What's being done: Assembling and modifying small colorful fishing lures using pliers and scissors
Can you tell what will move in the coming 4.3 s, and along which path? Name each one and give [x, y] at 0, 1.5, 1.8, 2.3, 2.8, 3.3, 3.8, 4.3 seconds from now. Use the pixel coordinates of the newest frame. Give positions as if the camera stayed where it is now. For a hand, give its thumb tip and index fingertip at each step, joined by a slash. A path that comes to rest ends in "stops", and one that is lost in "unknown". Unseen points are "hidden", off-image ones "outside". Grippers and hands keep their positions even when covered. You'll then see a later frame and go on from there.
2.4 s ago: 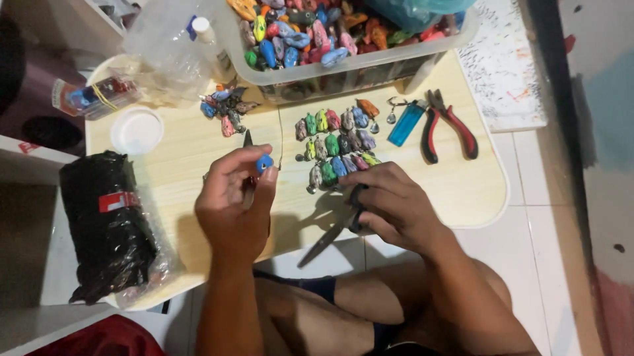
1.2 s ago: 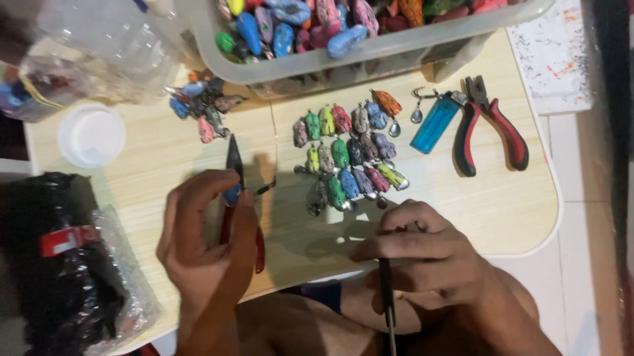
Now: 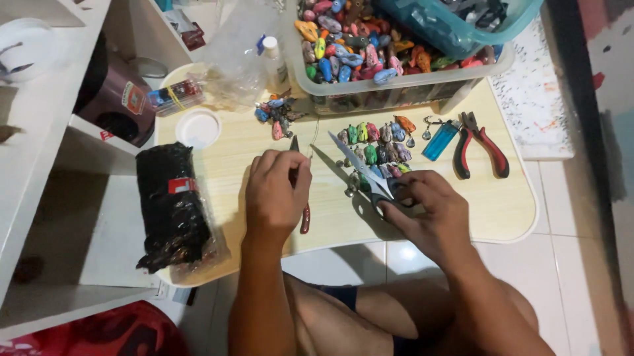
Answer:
blue frog lure body: hidden [278, 171] [315, 195] [332, 193] [328, 193] [333, 195] [309, 194] [240, 173]
black-handled scissors: [374, 180] [288, 214] [266, 199] stops
metal fishing hook with wire: [311, 156] [306, 164] [355, 193] [372, 184] [365, 190] [370, 197] [348, 194] [269, 140]
left hand: [307, 166]/[305, 167] [304, 164]/[309, 165] [346, 195]/[349, 194] [363, 190]/[364, 193] [359, 187]/[360, 189] [364, 192]/[363, 190] [334, 206]/[329, 199] [271, 156]/[259, 140]
right hand: [381, 201]/[400, 201] [321, 194]/[341, 200] [368, 157]/[350, 176] [390, 172]/[379, 159] [393, 205]/[387, 189] [378, 207]/[377, 197] [355, 188]/[356, 185] [320, 220]/[320, 187]

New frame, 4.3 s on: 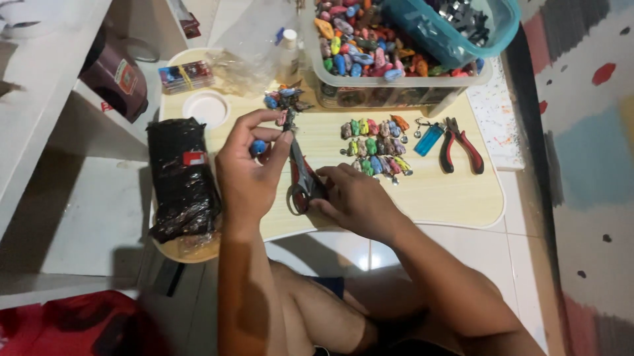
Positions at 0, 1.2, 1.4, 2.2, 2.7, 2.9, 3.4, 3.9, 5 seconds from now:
blue frog lure body: [259, 147] [262, 145] [261, 146] [288, 152] [320, 177] [327, 183] [327, 186] stops
red-handled long-nose pliers: [311, 175] [327, 174] [334, 180] [401, 165] [411, 171] [408, 183] [407, 187] [407, 190] [401, 195]
metal fishing hook with wire: [289, 119] [278, 122] [278, 124] [311, 134] [346, 160] [357, 166] [358, 171] [357, 178] [354, 177]
left hand: [289, 134]/[280, 118] [281, 138]/[285, 113] [282, 140]/[286, 114] [312, 150]/[319, 126] [344, 172]/[357, 148] [350, 179]/[365, 153] [350, 184]/[365, 161] [353, 188]/[372, 167] [351, 186]/[368, 171]
right hand: [319, 204]/[319, 175] [354, 180]/[353, 187] [370, 190]/[370, 199] [405, 214]/[400, 205] [407, 186]/[400, 172] [406, 196]/[397, 183] [406, 196]/[393, 183] [405, 203]/[394, 197] [400, 213]/[407, 219]

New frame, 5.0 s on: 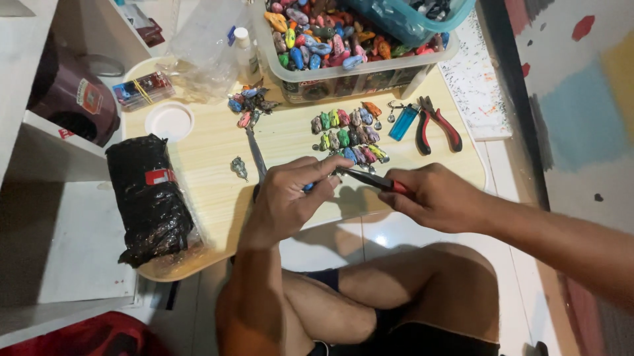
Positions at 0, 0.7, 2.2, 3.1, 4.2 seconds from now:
blue frog lure body: [309, 186] [289, 171] [267, 164] [275, 166] [277, 163]
red-handled long-nose pliers: [386, 184] [359, 142] [366, 151] [373, 145] [372, 144]
metal fishing hook with wire: [336, 171] [330, 162] [301, 150] [305, 153] [307, 151]
left hand: [333, 181]/[349, 163] [321, 166]/[324, 155] [298, 140]/[305, 146] [306, 142]/[311, 152] [306, 141]/[310, 149]
right hand: [390, 201]/[398, 206] [344, 167]/[355, 162] [381, 145]/[377, 138] [380, 136]/[393, 132] [385, 139]/[392, 132]

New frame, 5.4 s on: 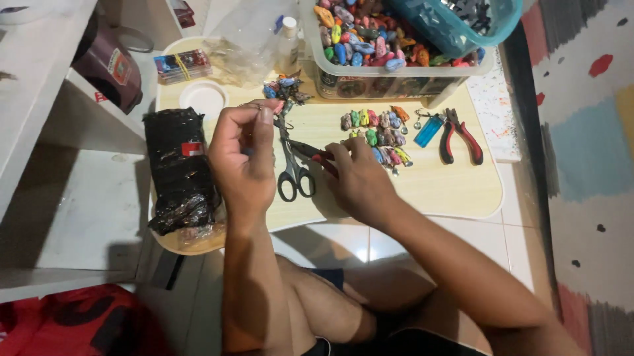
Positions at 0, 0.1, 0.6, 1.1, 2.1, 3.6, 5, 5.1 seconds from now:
blue frog lure body: [280, 172] [278, 173] hidden hidden hidden [374, 132] [397, 152] [398, 152]
red-handled long-nose pliers: [319, 156] [312, 154] [303, 153] [352, 132] stops
metal fishing hook with wire: [261, 108] [261, 107] [270, 98] [337, 134] [424, 117] [418, 140] [398, 169] [399, 169]
left hand: [266, 109]/[270, 117] [268, 110]/[271, 116] [272, 101]/[273, 110] [334, 133]/[329, 137] [266, 160]/[254, 151] [362, 130]/[366, 112] [388, 141]/[397, 134] [389, 142]/[399, 135]
right hand: [325, 174]/[329, 147] [314, 168]/[321, 146] [304, 169]/[311, 144] [347, 128]/[322, 136] [420, 129]/[404, 112] [428, 152]/[427, 140] [401, 175]/[404, 162] [401, 176]/[405, 162]

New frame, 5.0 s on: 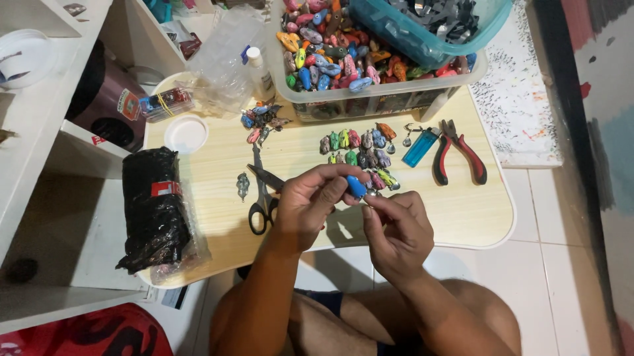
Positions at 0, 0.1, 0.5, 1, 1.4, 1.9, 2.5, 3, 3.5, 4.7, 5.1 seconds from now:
blue frog lure body: [356, 187] [356, 187] [358, 189] [357, 187] [362, 189] [360, 192] [359, 201] [357, 204] [349, 199] [347, 189] [353, 201]
left hand: [342, 177]/[358, 166] [342, 179]/[360, 167] [344, 180]/[360, 169] [343, 178]/[359, 169] [347, 180]/[363, 172] [344, 181]/[361, 175] [346, 195]/[356, 189] [346, 199]/[351, 192] [356, 207]/[344, 185] [357, 193]/[344, 180] [354, 207]/[360, 193]
right hand: [368, 208]/[369, 194] [368, 208]/[369, 195] [369, 209]/[370, 196] [371, 207]/[370, 196] [374, 207]/[373, 198] [374, 206]/[372, 200] [367, 208]/[363, 203] [360, 208]/[356, 203] [352, 212]/[356, 203] [356, 204]/[355, 197] [356, 201]/[354, 194]

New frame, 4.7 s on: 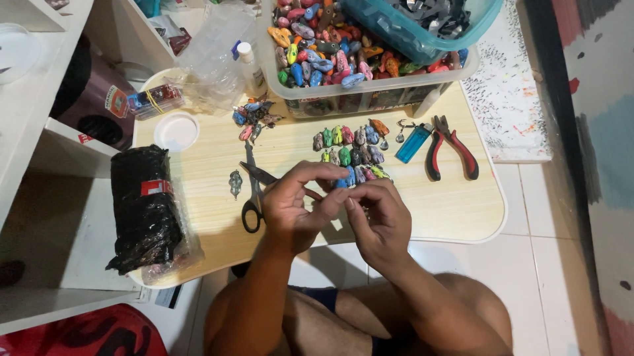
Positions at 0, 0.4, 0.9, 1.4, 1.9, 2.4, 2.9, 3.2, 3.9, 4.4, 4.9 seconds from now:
blue frog lure body: [342, 185] [348, 197] [352, 205] [284, 166] [322, 177] [315, 171] [323, 174] [343, 186] [352, 189] stops
metal fishing hook with wire: hidden hidden hidden [344, 194] [347, 192] [346, 193] [347, 193] [352, 199] [360, 200] hidden hidden
left hand: [352, 189]/[339, 176] [349, 203]/[355, 189] [352, 212]/[358, 199] [279, 163]/[261, 146] [302, 172]/[318, 161] [294, 167]/[311, 153] [302, 170]/[318, 158] [328, 178]/[346, 173] [338, 184]/[354, 175] stops

